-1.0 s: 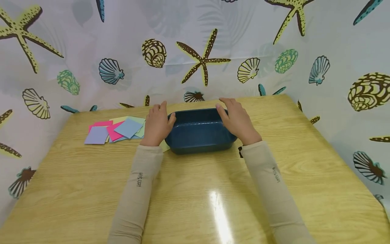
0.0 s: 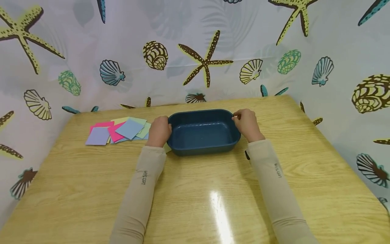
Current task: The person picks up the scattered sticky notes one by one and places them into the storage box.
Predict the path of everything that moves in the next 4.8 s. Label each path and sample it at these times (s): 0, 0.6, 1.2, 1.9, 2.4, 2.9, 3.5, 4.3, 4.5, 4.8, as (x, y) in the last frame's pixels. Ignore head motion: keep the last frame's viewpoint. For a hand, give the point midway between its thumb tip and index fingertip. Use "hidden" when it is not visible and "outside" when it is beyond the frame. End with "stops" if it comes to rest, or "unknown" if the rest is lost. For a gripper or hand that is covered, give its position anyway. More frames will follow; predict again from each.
yellow sticky note: (166, 147) (166, 147) (166, 147) (160, 145) (155, 144) (155, 117) (219, 133) (224, 138) (224, 138) (221, 136)
left hand: (172, 124) (171, 126) (165, 124) (165, 147) (156, 150) (158, 119) (215, 136) (222, 140) (222, 140) (215, 125)

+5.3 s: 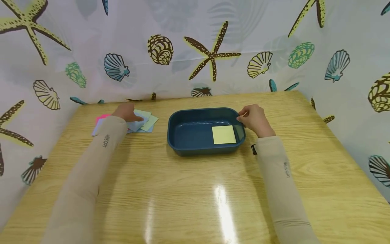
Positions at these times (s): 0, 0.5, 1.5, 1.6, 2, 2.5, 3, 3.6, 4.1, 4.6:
blue sticky note: (135, 124) (135, 121) (200, 111) (213, 120) (224, 133) stops

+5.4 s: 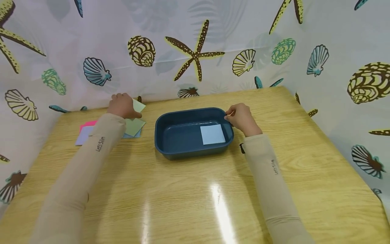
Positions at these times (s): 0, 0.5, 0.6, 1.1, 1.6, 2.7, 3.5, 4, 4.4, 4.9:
pale green sticky note: (136, 106) (203, 122) (209, 126) (217, 134) (218, 134) (212, 135) stops
pale green sticky note: (133, 126) (133, 126) (133, 126) (133, 126) (133, 126) (133, 126) (137, 123) (171, 103) (206, 126) (211, 131)
left hand: (139, 111) (201, 122) (207, 126) (215, 134) (215, 134) unknown

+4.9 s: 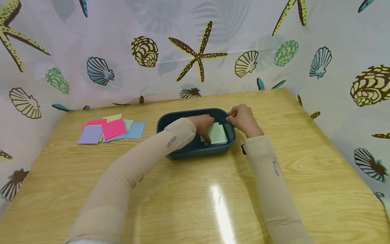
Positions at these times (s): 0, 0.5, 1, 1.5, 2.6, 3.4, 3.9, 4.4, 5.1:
bright pink sticky note: (114, 129) (114, 129) (114, 129) (114, 129) (114, 129) (116, 128) (118, 127) (119, 120) (211, 125)
left hand: (213, 132) (217, 132) (218, 133) (217, 133) (203, 128) (123, 127) (125, 127) (129, 119) (213, 127)

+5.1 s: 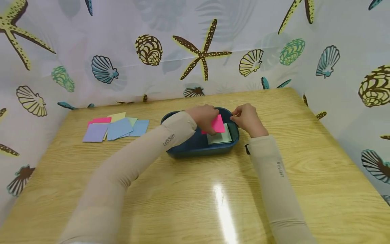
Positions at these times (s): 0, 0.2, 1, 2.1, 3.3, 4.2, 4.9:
bright pink sticky note: (215, 125) (218, 130) stops
blue sticky note: (120, 127) (120, 127) (120, 127) (120, 127) (122, 126) (185, 117) (218, 132)
left hand: (216, 126) (219, 130) (223, 134) (146, 112) (130, 126) (189, 118) (220, 132)

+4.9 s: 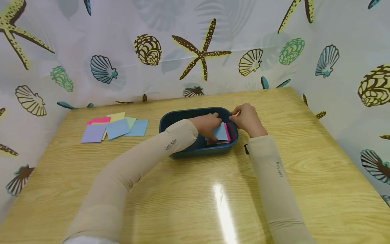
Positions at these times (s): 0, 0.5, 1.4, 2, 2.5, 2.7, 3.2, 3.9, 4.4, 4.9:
blue sticky note: (118, 129) (118, 129) (118, 129) (118, 129) (118, 129) (118, 129) (116, 128) (119, 129) (123, 121) (169, 107)
left hand: (219, 132) (221, 133) (223, 133) (220, 127) (161, 102) (137, 110) (128, 127) (128, 130) (129, 121) (172, 109)

